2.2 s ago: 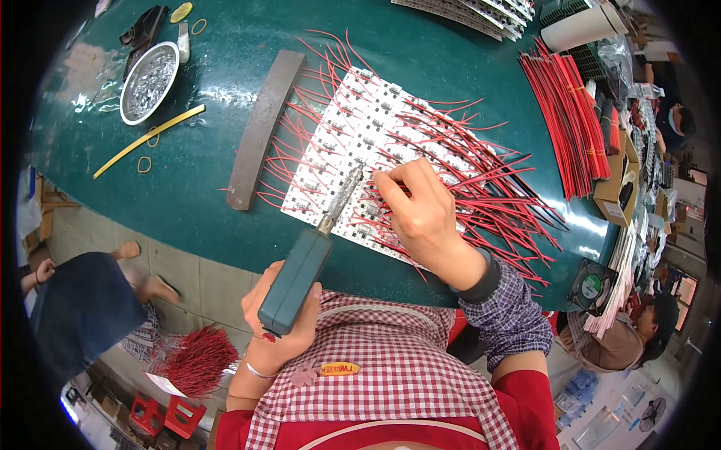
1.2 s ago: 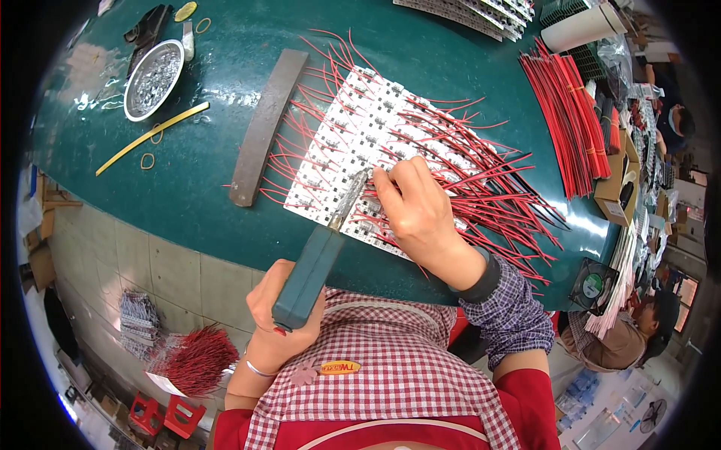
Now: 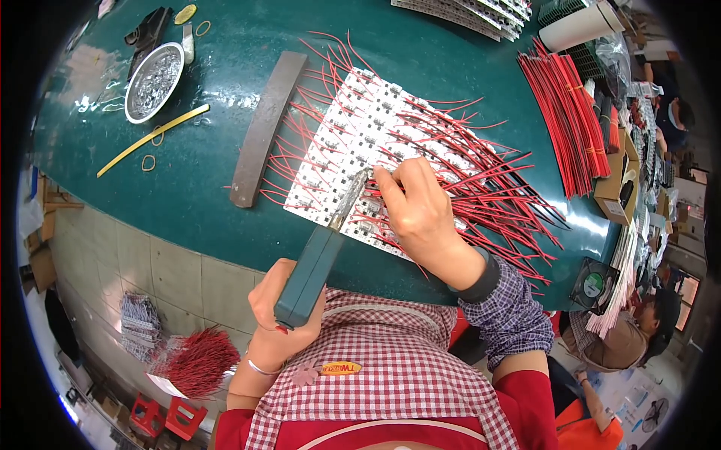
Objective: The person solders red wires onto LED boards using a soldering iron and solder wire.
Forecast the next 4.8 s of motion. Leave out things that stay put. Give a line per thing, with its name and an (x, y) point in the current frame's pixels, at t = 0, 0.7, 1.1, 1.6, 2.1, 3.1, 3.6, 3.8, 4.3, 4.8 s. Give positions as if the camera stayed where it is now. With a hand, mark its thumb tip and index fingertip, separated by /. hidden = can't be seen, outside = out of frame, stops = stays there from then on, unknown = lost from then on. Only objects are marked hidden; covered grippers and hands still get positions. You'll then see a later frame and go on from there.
teal soldering gun: (326, 242) (316, 247) (313, 242) (311, 242) (311, 241) (305, 257) (304, 258) (310, 257) (315, 258) (306, 267)
small bunch of red wires: (462, 198) (463, 197) (463, 198) (462, 198) (473, 202) (458, 213) stops

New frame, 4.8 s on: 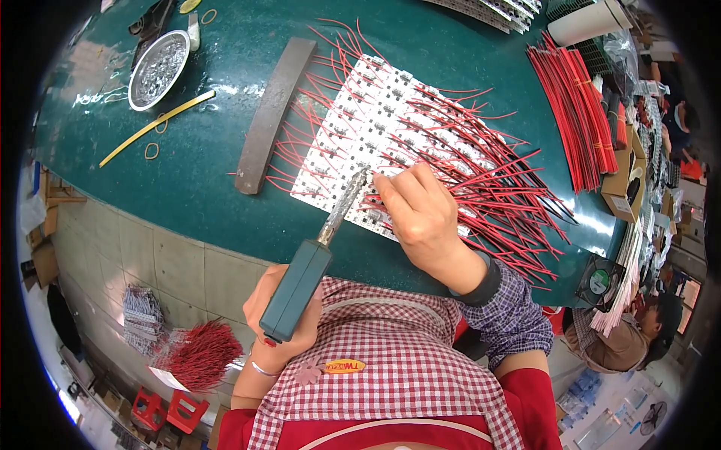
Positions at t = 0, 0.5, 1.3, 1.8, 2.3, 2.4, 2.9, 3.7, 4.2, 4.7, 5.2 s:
teal soldering gun: (312, 256) (326, 257) (135, 295) (51, 306) (121, 245) (131, 241) (160, 232) (257, 237) (287, 264) (304, 265) (309, 266)
small bunch of red wires: (466, 204) (466, 203) (464, 200) (616, 261) (559, 131) (543, 98) (559, 99) (464, 204) (458, 216) stops
right hand: (391, 201)/(380, 176) (396, 200)/(380, 176) (387, 188)/(375, 171) (634, 187)/(655, 160) (514, 97)/(515, 86) (496, 90)/(497, 81) (500, 104)/(501, 97) (402, 208)/(382, 172) (385, 215)/(376, 196) stops

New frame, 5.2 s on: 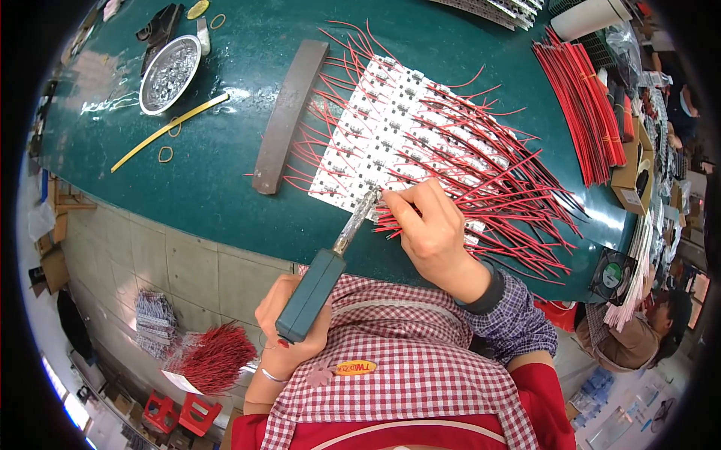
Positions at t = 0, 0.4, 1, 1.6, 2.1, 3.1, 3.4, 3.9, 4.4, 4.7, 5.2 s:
teal soldering gun: (327, 265) (324, 271) (336, 273) (308, 272) (342, 264) (325, 262) (322, 263) (332, 265) (321, 269) (331, 265) (333, 266)
small bunch of red wires: (471, 213) (470, 212) (469, 214) (469, 209) (474, 193) (471, 195) (475, 205) stops
left hand: (323, 298)/(317, 291) (324, 299)/(319, 289) (329, 309)/(319, 299) (318, 307)/(311, 297) (346, 296)/(331, 280) (336, 300)/(325, 286) (328, 304)/(320, 288) (328, 301)/(323, 291) (323, 305)/(320, 293) (330, 302)/(324, 288) (330, 302)/(325, 291)
right hand: (397, 216)/(392, 196) (397, 216)/(391, 196) (393, 214)/(388, 194) (393, 212)/(388, 190) (420, 208)/(398, 191) (407, 202)/(391, 190) (405, 206)/(391, 191) (408, 209)/(387, 191) (401, 211)/(388, 193) stops

